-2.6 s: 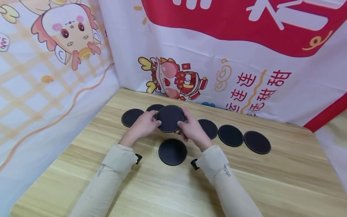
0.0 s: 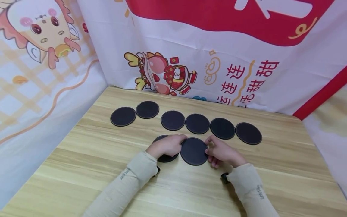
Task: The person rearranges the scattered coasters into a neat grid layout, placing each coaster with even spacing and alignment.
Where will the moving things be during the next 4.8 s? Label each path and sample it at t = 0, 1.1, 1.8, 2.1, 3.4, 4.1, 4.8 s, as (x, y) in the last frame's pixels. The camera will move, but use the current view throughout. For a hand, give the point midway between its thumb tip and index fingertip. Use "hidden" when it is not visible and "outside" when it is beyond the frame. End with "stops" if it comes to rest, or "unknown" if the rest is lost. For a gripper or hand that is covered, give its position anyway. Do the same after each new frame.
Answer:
round black coaster: (123, 116) (123, 116) (123, 116) (123, 116) (134, 129) (135, 129) (141, 118)
left hand: (182, 141) (184, 143) (183, 139) (155, 119) (128, 119) (129, 125) (127, 113)
right hand: (203, 147) (209, 149) (208, 148) (207, 148) (175, 140) (142, 120) (150, 113)

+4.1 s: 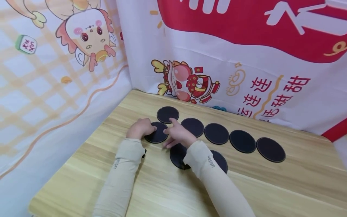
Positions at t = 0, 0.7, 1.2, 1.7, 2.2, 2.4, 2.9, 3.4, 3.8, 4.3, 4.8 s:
round black coaster: (156, 132) (163, 122) (170, 122) (191, 121) (216, 121) (227, 124) (241, 141) (246, 149) (247, 157) (249, 166) (249, 171)
left hand: (151, 127) (151, 116) (157, 115) (179, 111) (202, 113) (213, 116) (229, 133) (232, 142) (233, 151) (234, 161) (231, 162)
right hand: (164, 124) (173, 118) (179, 120) (200, 117) (226, 118) (237, 122) (249, 140) (256, 148) (256, 156) (258, 163) (258, 167)

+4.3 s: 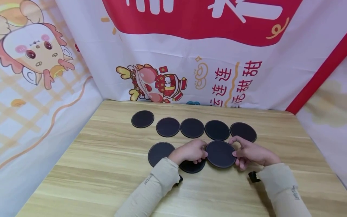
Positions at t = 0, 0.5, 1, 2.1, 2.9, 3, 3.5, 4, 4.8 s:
round black coaster: (221, 154) (222, 158) (221, 161) stops
round black coaster: (143, 119) (143, 119) (143, 119) (143, 119) (143, 119) (142, 119) (133, 130) (136, 130) (137, 123)
left hand: (206, 152) (204, 153) (205, 152) (206, 153) (151, 123) (145, 123) (129, 125) (127, 123) (125, 119)
right hand: (228, 149) (229, 153) (228, 156) (231, 154) (208, 144) (204, 144) (166, 133) (139, 126) (141, 117)

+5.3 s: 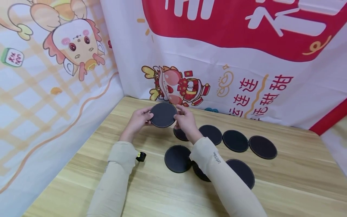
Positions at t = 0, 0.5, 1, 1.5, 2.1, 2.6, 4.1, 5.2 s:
round black coaster: (163, 115) (176, 113) (193, 121) (212, 126) (232, 137) (251, 146) (278, 174) (276, 180)
left hand: (152, 111) (163, 108) (181, 115) (199, 120) (217, 130) (236, 138) (260, 166) (259, 176)
right hand: (172, 109) (183, 108) (202, 115) (221, 120) (242, 132) (260, 142) (284, 169) (279, 175)

